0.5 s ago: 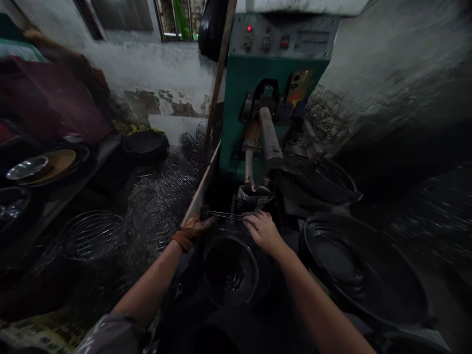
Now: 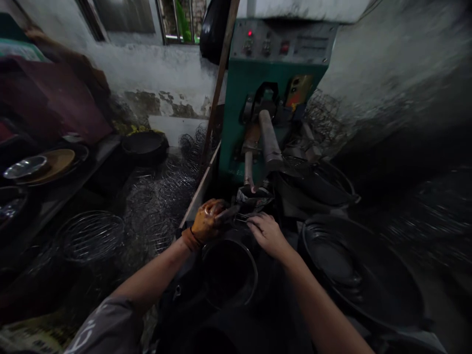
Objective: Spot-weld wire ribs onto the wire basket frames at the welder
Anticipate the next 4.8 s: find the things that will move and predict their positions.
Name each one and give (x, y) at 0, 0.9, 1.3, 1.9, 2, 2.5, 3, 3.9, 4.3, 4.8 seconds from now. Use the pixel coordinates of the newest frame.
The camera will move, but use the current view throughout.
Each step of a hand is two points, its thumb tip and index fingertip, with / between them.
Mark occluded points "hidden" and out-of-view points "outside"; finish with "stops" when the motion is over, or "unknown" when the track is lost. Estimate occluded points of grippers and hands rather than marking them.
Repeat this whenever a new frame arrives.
round wire basket frame: (232, 217) (236, 216) (237, 215) (234, 217) (235, 217) (239, 211) (246, 209) (251, 201) stops
left hand: (227, 222)/(237, 210) (228, 223)/(232, 213) (227, 224)/(233, 213) (223, 223)/(224, 201) (224, 222)/(226, 202) (230, 217)/(231, 211) (234, 206)/(236, 203) (246, 206)/(241, 199) (246, 205)/(241, 196) (246, 204)/(243, 194)
right hand: (247, 222)/(241, 223) (248, 216)/(242, 218) (249, 216)/(244, 219) (245, 215)/(243, 218) (245, 214)/(243, 218) (253, 213)/(251, 217) (261, 207)/(259, 212) (262, 198)/(260, 200) stops

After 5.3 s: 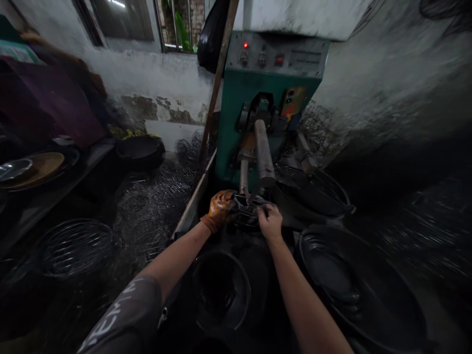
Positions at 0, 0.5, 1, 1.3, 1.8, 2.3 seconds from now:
round wire basket frame: (246, 210) (248, 213) (235, 214) (235, 213) (238, 211) (236, 207)
left hand: (241, 214)/(237, 203) (231, 217)/(229, 207) (217, 212)/(217, 206) (215, 211)/(217, 203) (221, 212)/(220, 204) (222, 211)/(222, 201)
right hand: (257, 206)/(257, 210) (270, 219)/(267, 217) (255, 213)/(251, 215) (254, 210)/(250, 212) (253, 209)/(251, 211) (253, 203)/(252, 207)

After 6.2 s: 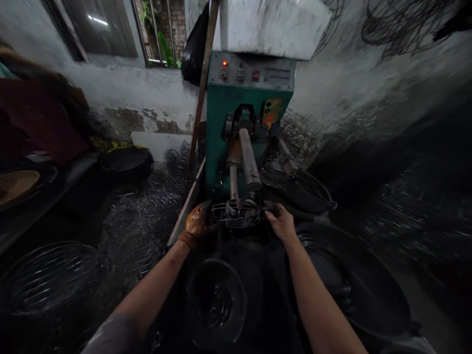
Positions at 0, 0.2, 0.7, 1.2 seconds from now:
left hand: (218, 222)/(213, 202) (230, 222)/(228, 199) (227, 220)/(226, 203) (227, 221)/(226, 206)

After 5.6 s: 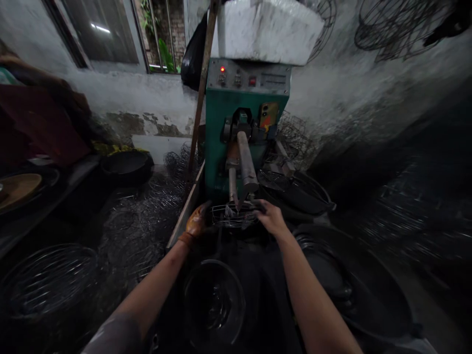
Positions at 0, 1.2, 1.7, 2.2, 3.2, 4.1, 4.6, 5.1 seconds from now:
round wire basket frame: (233, 215) (229, 219) (225, 215) (238, 216) (238, 226) (235, 238) (237, 222) (238, 218)
left hand: (220, 224)/(212, 203) (209, 212)/(211, 208) unknown
right hand: (254, 209)/(248, 202) (249, 216)/(245, 215) (245, 210)/(239, 208) (263, 213)/(258, 206) (262, 224)/(256, 223) (245, 229)/(245, 231) (246, 212)/(245, 213) (244, 209)/(245, 208)

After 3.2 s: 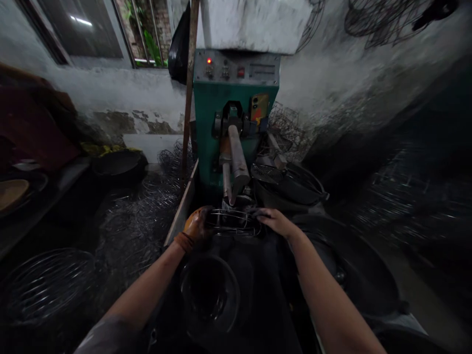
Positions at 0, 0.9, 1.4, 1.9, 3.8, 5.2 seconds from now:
round wire basket frame: (232, 221) (230, 233) (231, 217) (232, 213) (230, 210) (229, 210)
left hand: (216, 227)/(214, 209) (222, 234)/(218, 236) (227, 218)/(224, 219) (227, 215)/(223, 216) (225, 212)/(223, 211) (222, 211)/(221, 201)
right hand: (256, 219)/(250, 217) (239, 224)/(239, 226) (240, 208)/(239, 208) (238, 204)/(239, 204) (238, 200)/(239, 201) (242, 199)/(243, 198)

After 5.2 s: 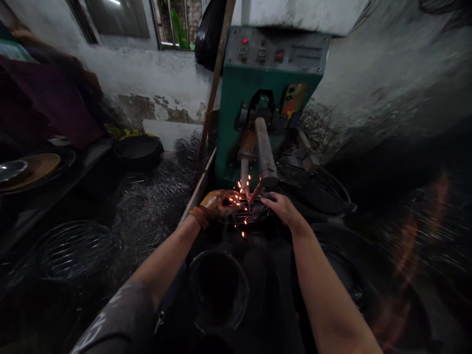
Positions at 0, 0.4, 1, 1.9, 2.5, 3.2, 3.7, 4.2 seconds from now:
round wire basket frame: (246, 208) (244, 211) (250, 210) (251, 208) (253, 210) (251, 211) (251, 211) (228, 213)
left hand: (239, 210)/(238, 199) (227, 227)/(217, 199) (239, 218)/(235, 204) (237, 217)/(236, 205) (238, 218)/(239, 198) (233, 218)/(237, 201) (235, 218)/(238, 200) (209, 226)/(207, 205)
right hand: (262, 200)/(262, 199) (276, 223)/(278, 226) (263, 226)/(261, 229) (262, 226)/(260, 229) (263, 228)/(262, 231) (262, 228)/(260, 231) (261, 229)/(260, 233) (283, 229)/(280, 235)

